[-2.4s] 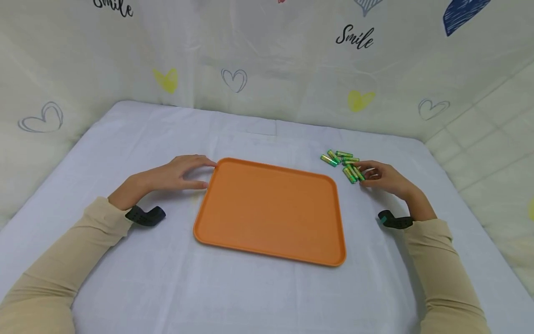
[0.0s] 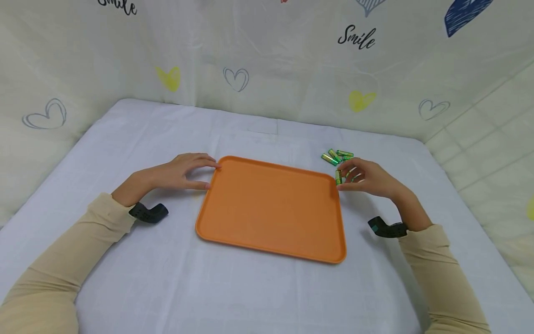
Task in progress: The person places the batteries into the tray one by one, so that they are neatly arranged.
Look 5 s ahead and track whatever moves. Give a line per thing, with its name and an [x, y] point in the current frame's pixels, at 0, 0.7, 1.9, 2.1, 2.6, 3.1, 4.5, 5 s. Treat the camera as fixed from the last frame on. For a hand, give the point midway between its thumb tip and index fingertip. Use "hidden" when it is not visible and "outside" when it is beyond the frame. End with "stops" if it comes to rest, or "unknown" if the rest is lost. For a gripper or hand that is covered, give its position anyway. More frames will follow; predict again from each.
green and gold AA battery: [339, 177] [322, 180] [295, 181] [290, 181] [275, 181] [258, 183] [221, 178] [215, 180]
right hand: [347, 180] [331, 182] [303, 184] [298, 184] [282, 185] [264, 186] [226, 180] [222, 181]

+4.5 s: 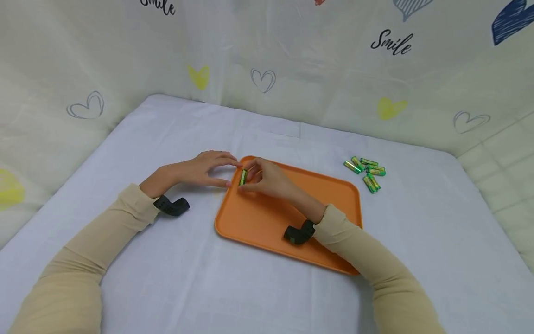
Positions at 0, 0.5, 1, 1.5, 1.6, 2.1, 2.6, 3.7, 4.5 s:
right hand: [248, 179] [244, 180] [244, 178] [250, 178] [253, 178] [265, 177] [282, 173] [319, 168] [354, 172]

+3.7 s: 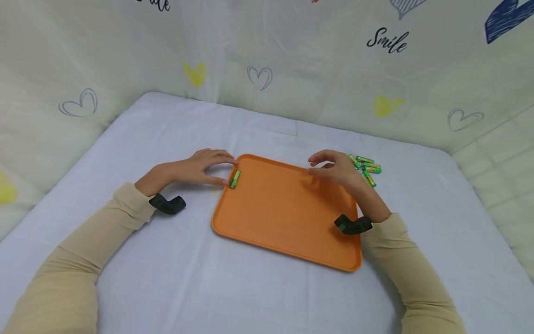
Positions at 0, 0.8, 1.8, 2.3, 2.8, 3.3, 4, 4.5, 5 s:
green and gold AA battery: [370, 179] [370, 179] [370, 179] [370, 179] [369, 179] [369, 178] [370, 178] [367, 175] [356, 175]
right hand: [316, 166] [351, 170] [378, 171] [378, 178] [377, 179] [377, 178] [378, 176] [375, 174] [364, 174]

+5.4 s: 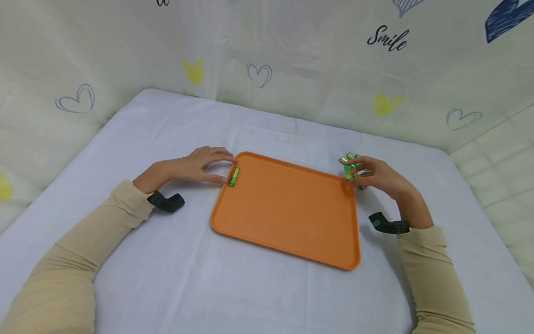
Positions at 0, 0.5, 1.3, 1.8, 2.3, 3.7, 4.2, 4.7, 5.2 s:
green and gold AA battery: [348, 173] [337, 175] [320, 175] [313, 175] [303, 177] [263, 181] [253, 180] [245, 178] [239, 178]
right hand: [356, 173] [345, 174] [328, 176] [321, 177] [311, 178] [271, 182] [259, 180] [251, 177] [248, 178]

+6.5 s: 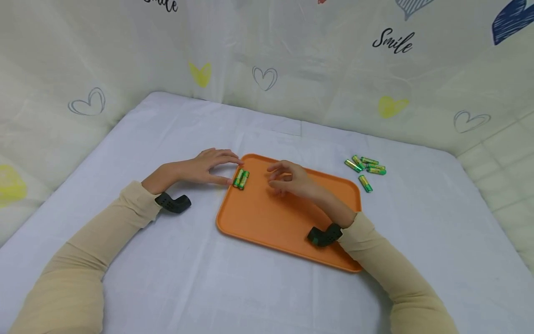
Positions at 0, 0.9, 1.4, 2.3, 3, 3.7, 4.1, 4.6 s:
green and gold AA battery: [365, 184] [365, 184] [365, 184] [365, 184] [363, 183] [364, 183] [362, 181] [355, 180]
right hand: [276, 177] [303, 178] [323, 175] [366, 172] [371, 184] [372, 186] [370, 183] [362, 181]

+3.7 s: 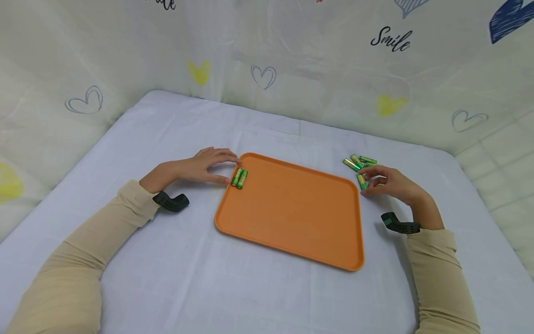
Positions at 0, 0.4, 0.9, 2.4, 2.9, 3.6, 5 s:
green and gold AA battery: [362, 182] [361, 180] [353, 178] [313, 179] [297, 179] [278, 180] [249, 178]
right hand: [370, 184] [369, 182] [361, 179] [320, 182] [304, 181] [285, 184] [256, 180]

